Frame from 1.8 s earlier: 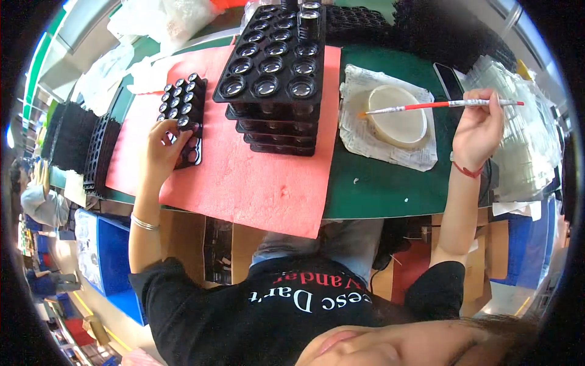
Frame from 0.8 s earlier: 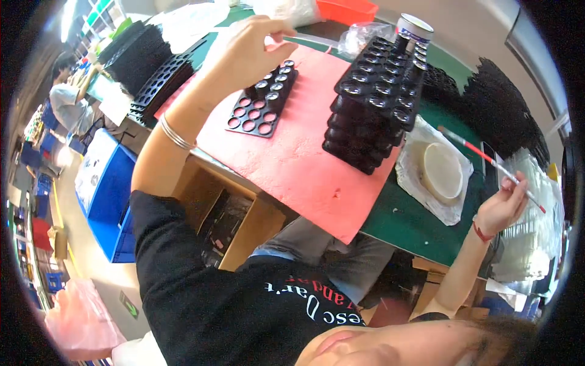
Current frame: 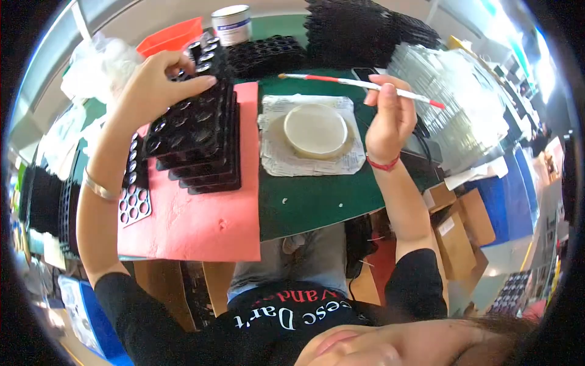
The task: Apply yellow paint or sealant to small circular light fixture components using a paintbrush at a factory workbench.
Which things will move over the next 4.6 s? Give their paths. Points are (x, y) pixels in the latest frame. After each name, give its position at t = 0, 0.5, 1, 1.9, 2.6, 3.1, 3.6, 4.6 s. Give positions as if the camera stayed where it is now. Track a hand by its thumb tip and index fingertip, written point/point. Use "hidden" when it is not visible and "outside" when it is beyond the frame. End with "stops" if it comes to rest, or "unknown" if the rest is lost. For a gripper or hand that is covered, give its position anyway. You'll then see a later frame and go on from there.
red and white paintbrush: (363, 85) (372, 79) (360, 141) (347, 142) (344, 141) (354, 120) (364, 113) (361, 93)
black cylindrical lens component: (214, 111) (248, 219) (265, 203) (261, 196) (261, 193) (277, 223) (117, 184) hidden
left hand: (207, 82)/(186, 74) (247, 220)/(255, 185) (264, 215)/(264, 205) (262, 209)/(264, 198) (261, 206)/(264, 192) (263, 240)/(266, 218) (126, 197)/(118, 184) (151, 89)/(148, 72)
right hand: (387, 87)/(375, 80) (419, 82)/(404, 78) (416, 77)/(403, 86) (402, 89)/(391, 100) (399, 88)/(386, 100) (407, 80)/(398, 90) (421, 81)/(412, 90) (412, 76)/(395, 77)

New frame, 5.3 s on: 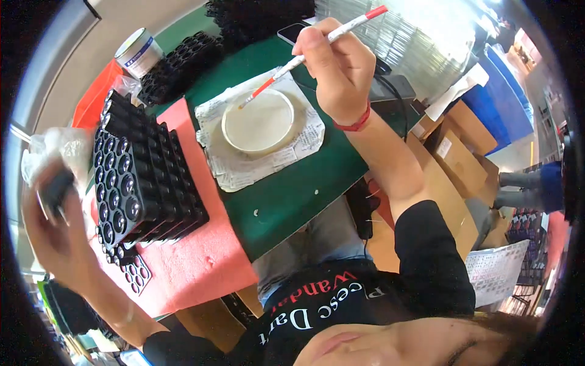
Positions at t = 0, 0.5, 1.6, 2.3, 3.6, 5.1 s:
red and white paintbrush: (306, 55) (291, 66) (281, 75) (303, 156) (308, 126) (300, 63)
black cylindrical lens component: (57, 189) (253, 242) (233, 225) (241, 220) (240, 210) (128, 279)
left hand: (82, 193)/(62, 167) (256, 252)/(254, 229) (239, 239)/(237, 215) (238, 236)/(236, 219) (235, 229)/(236, 207) (141, 281)/(129, 272)
right hand: (307, 38)/(305, 49) (294, 42)/(291, 55) (338, 11)/(316, 33) (348, 30)/(340, 57) (352, 23)/(339, 51) (359, 11)/(338, 33)

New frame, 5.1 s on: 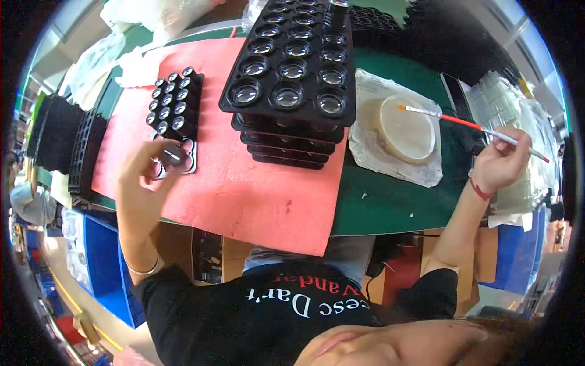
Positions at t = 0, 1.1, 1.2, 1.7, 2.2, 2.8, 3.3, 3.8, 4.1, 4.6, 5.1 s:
red and white paintbrush: (475, 126) (480, 125) (482, 127) (489, 135) (482, 137) (467, 161) (463, 181) (466, 174) (471, 145) (472, 135) (470, 133)
black cylindrical lens component: (172, 156) (151, 132) stops
black cylindrical lens component: hidden hidden hidden outside (352, 214) (368, 186) (370, 186) (370, 181) (373, 194) (223, 173) (182, 138)
left hand: (181, 170)/(177, 150) (298, 23)/outside (327, 22)/outside (340, 34)/outside (352, 228)/(353, 204) (367, 203)/(365, 183) (370, 201)/(365, 185) (368, 193)/(373, 177) (364, 211)/(372, 189) (224, 183)/(219, 164) (189, 147)/(174, 143)
right hand: (528, 139)/(510, 136) (517, 132)/(500, 124) (519, 131)/(501, 126) (516, 133)/(499, 127) (510, 133)/(491, 134) (539, 162)/(521, 161) (537, 170)/(520, 175) (535, 166)/(518, 170) (532, 155)/(515, 154) (525, 146)/(509, 144) (518, 144)/(503, 142)

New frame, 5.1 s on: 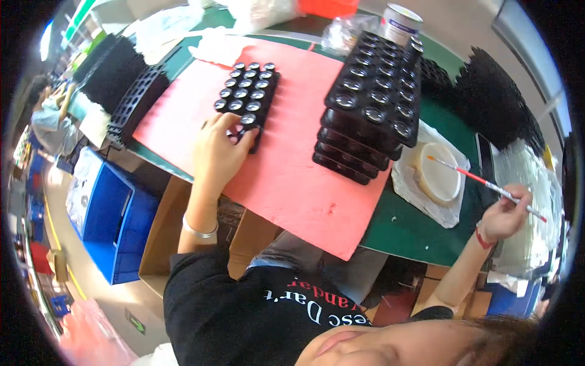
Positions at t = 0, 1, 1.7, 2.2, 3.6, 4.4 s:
red and white paintbrush: (489, 185) (489, 178) (501, 186) (497, 187) (467, 208) (469, 203)
black cylindrical lens component: (414, 50) (414, 50) (393, 269) (374, 223) (386, 205) (387, 203)
left hand: (252, 132)/(238, 124) (405, 52)/(385, 28) (368, 255)/(399, 245) (368, 232)/(385, 217) (386, 218)/(383, 202) (383, 212)/(389, 201)
right hand: (527, 199)/(515, 196) (519, 183)/(506, 181) (529, 187)/(512, 185) (524, 187)/(508, 186) (530, 192)/(517, 197) (527, 193)/(512, 195)

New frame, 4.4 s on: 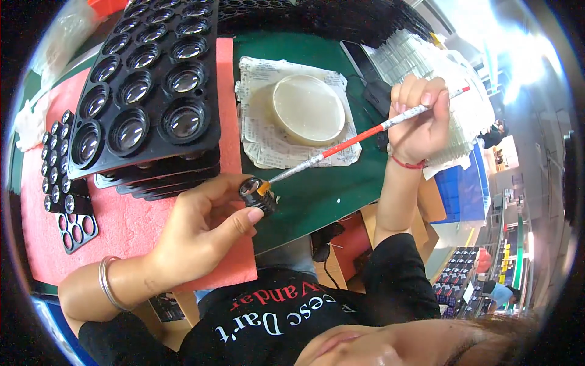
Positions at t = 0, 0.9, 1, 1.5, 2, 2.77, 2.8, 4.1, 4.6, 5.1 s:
red and white paintbrush: (367, 135) (378, 93) (376, 93) (381, 92) (387, 80) (408, 101) (405, 99) (369, 145) (367, 135) (376, 110)
black cylindrical lens component: (257, 194) (66, 241) (58, 230) (60, 216) stops
black cylindrical lens component: outside outside outside outside outside (272, 240) (267, 235) (257, 200) stops
left hand: (256, 212)/(258, 188) (80, 243)/(67, 228) (71, 235)/(61, 222) (61, 223)/(50, 211) outside (263, 254)/(280, 224) (261, 250)/(275, 222) (261, 219)/(246, 199) (261, 218)/(251, 194) (258, 226)/(256, 195)
right hand: (449, 95)/(428, 102) (447, 88)/(427, 87) (444, 87)/(424, 86) (443, 87)/(422, 86) (434, 75)/(414, 74) (451, 88)/(428, 91) (449, 86)/(426, 91) (457, 96)/(437, 102) (449, 94)/(430, 102) (444, 90)/(426, 94)

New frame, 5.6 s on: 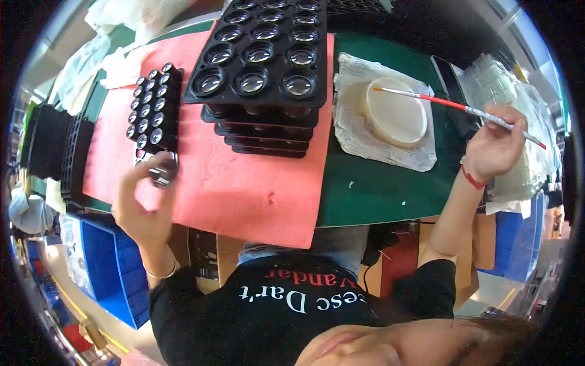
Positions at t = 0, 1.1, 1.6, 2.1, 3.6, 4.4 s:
red and white paintbrush: (462, 107) (469, 108) (485, 111) (493, 116) (469, 106) (474, 108)
black perforated plastic tray: (261, 44) (261, 44) (245, 39) outside outside outside
black cylindrical lens component: hidden hidden hidden hidden (185, 131) (329, 188)
left hand: (171, 177)/(157, 161) (147, 90)/(117, 52) (304, 18)/outside outside (202, 142)/(184, 117) (320, 206)/(327, 180)
right hand: (522, 124)/(507, 116) (515, 117)/(498, 109) (507, 109)/(492, 105) (506, 112)/(491, 107) (507, 108)/(489, 103) (510, 110)/(493, 110)

